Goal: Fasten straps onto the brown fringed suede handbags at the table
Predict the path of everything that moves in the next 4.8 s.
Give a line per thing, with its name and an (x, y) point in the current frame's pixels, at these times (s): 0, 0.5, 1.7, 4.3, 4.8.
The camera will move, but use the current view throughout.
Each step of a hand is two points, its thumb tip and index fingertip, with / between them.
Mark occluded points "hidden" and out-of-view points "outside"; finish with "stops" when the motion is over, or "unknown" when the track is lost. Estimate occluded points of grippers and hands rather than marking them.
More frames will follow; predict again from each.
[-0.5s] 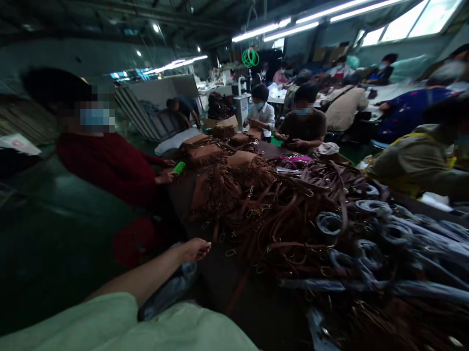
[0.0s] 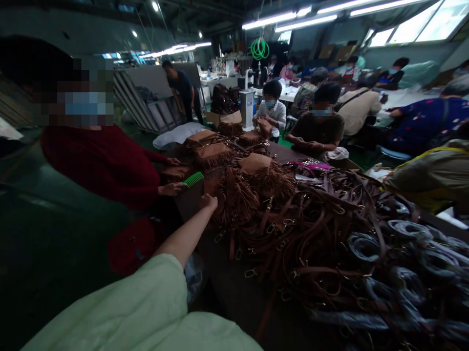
brown fringed suede handbag: (218, 188) (220, 196) (267, 287) (249, 275) (249, 282)
left hand: (221, 198)/(218, 199) (215, 198)/(215, 200) (230, 270)/(227, 272) (258, 322)/(262, 327) (261, 322)/(262, 322)

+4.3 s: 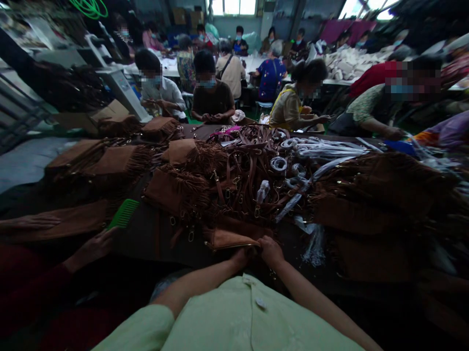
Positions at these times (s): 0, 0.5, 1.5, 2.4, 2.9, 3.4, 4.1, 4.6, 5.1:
brown fringed suede handbag: (233, 237) (237, 241) (240, 242) (239, 243) (239, 244) (239, 243) (238, 248) (239, 247) (243, 246)
coiled strap in white wrapping: (262, 191) (262, 191) (262, 191) (262, 191) (262, 191) (262, 191) (263, 190) (263, 198) (232, 233)
left hand: (255, 253)/(259, 252) (257, 250)/(257, 250) (258, 249)/(256, 249) (260, 252)/(257, 252) (257, 254)/(257, 253) (258, 254)/(254, 250) (260, 196)/(264, 195) (262, 202)/(265, 203) (247, 246)/(248, 241)
right hand: (265, 248)/(258, 246) (256, 251)/(254, 250) (300, 245)/(301, 250) (269, 252)/(268, 255) unknown

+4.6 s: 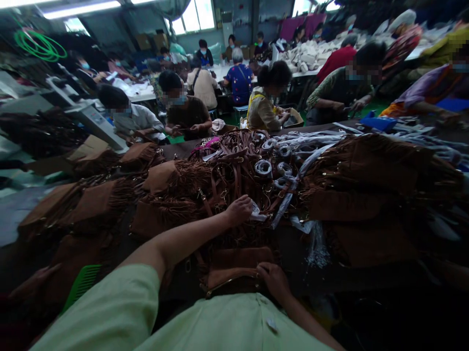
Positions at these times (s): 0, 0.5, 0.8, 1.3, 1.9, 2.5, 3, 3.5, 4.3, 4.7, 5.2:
coiled strap in white wrapping: (253, 208) (230, 252) (230, 254) (228, 256) (229, 257) (227, 261) stops
left hand: (251, 215)/(254, 214) (246, 265)/(246, 259) (256, 276)/(254, 269) (251, 268)/(254, 265) (253, 273)/(255, 271) (253, 264)/(254, 264) (254, 261)/(254, 264) (257, 262)/(258, 261) (257, 267)/(258, 262) stops

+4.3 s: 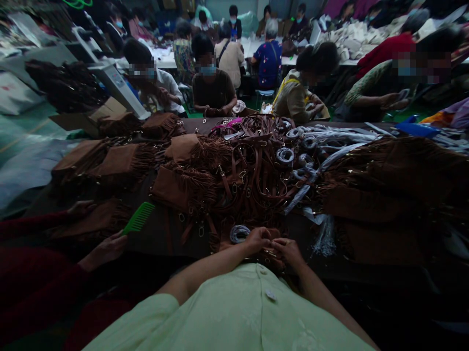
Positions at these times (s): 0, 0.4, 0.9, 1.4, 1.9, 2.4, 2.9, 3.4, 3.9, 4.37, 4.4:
left hand: (268, 243)/(270, 239) (270, 244)/(270, 239) (270, 245)/(270, 240) (269, 246)/(269, 241) (268, 249)/(269, 243) (266, 252)/(267, 247) (264, 250)/(265, 244) stops
right hand: (271, 243)/(271, 243) (272, 243)/(271, 243) (271, 244)/(270, 245) (269, 245)/(268, 246) (268, 248)/(266, 251) (267, 252)/(264, 253) (267, 250)/(266, 252) (266, 248)/(265, 249) (270, 247)/(268, 248) (279, 273)/(274, 266) (278, 275)/(273, 269)

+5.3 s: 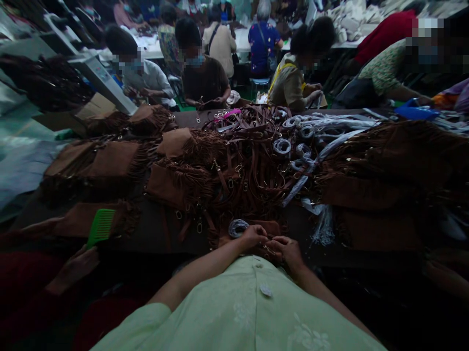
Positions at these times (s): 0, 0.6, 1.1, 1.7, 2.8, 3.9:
coiled strap in white wrapping: (238, 228) (238, 228) (237, 229) (237, 229) (238, 229) (256, 234)
left hand: (268, 241)/(266, 237) (268, 239)/(265, 236) (266, 238)/(263, 235) (267, 243)/(265, 239) (264, 249)/(263, 243) (241, 255)/(243, 239)

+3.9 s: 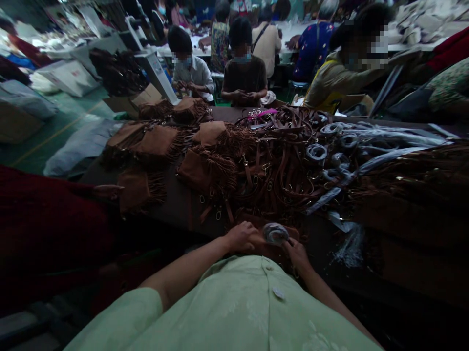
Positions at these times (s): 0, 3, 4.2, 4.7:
brown fringed suede handbag: (267, 241) (277, 221) (273, 226) (330, 198)
left hand: (257, 249)/(262, 234) (255, 233)/(251, 240) (252, 241)/(249, 240) (317, 218)/(319, 220)
right hand: (282, 239)/(281, 241) (276, 239)/(277, 238) (296, 248)/(303, 237) (375, 214)/(369, 199)

